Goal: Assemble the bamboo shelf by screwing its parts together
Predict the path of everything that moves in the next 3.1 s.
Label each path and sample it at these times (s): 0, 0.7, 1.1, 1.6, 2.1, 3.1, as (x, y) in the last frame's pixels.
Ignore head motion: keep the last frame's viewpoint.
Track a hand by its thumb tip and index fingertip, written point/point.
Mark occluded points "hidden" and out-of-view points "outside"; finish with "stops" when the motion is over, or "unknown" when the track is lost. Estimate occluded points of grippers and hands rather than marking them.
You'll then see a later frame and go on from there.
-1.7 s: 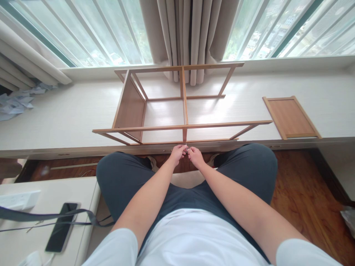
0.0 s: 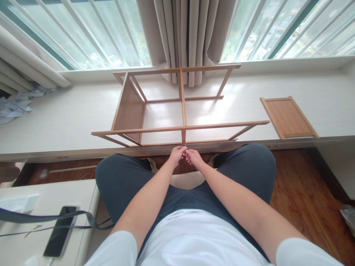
left hand: (187, 147)/(187, 150) (184, 143)/(182, 146) (186, 137)/(184, 137) (181, 138)/(180, 136) (180, 140)/(180, 140) (178, 139)/(177, 138)
right hand: (186, 150)/(186, 155) (187, 151)/(188, 156) (186, 151)/(187, 156) (185, 150)/(186, 156) (182, 153)/(186, 156) (192, 159)/(194, 163)

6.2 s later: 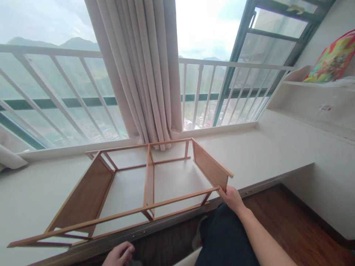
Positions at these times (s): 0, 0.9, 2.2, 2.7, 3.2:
bamboo shelf panel: (211, 166) (200, 166) stops
left hand: (137, 245)/(132, 257) (202, 179)/(197, 191) (206, 169)/(201, 173) stops
right hand: (219, 186)/(223, 196) (206, 186)/(205, 188) (207, 196)/(202, 194) (207, 189)/(202, 187) unknown

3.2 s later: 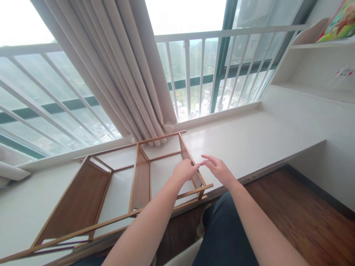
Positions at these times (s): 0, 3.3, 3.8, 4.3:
bamboo shelf frame: (139, 181) hidden hidden (102, 207)
bamboo shelf panel: (190, 161) hidden hidden (135, 198)

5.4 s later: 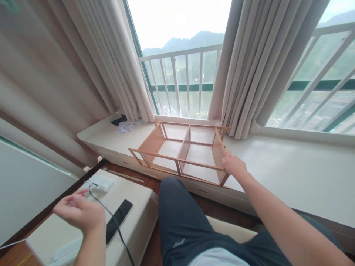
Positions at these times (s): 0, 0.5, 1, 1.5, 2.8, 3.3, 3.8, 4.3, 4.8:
bamboo shelf panel: (220, 155) (220, 148) (224, 146) stops
left hand: (85, 194)/(75, 198) (207, 142)/(206, 143) (224, 148)/(222, 149) (223, 150)/(222, 151) (222, 146)/(221, 151) (223, 146)/(221, 151) (220, 145)/(220, 150) (223, 147)/(220, 153) (216, 144)/(217, 151)
right hand: (226, 159)/(226, 157) (225, 158)/(220, 148) (222, 153)/(220, 152) (225, 153)/(220, 154) stops

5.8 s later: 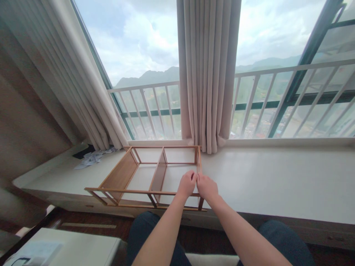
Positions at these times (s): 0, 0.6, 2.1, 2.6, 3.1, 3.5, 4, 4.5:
left hand: (195, 174)/(195, 180) (194, 169)/(196, 169) (198, 167)/(202, 173) (202, 192)/(201, 173) (202, 194)/(198, 169) (201, 193)/(198, 169) (199, 196)/(198, 168) (201, 195)/(201, 172)
right hand: (197, 175)/(198, 180) (195, 174)/(195, 176) (196, 172)/(195, 179) (196, 172)/(196, 179) (197, 173)/(195, 179) (197, 174)/(197, 180) (197, 183)/(195, 180) (198, 178)/(198, 182)

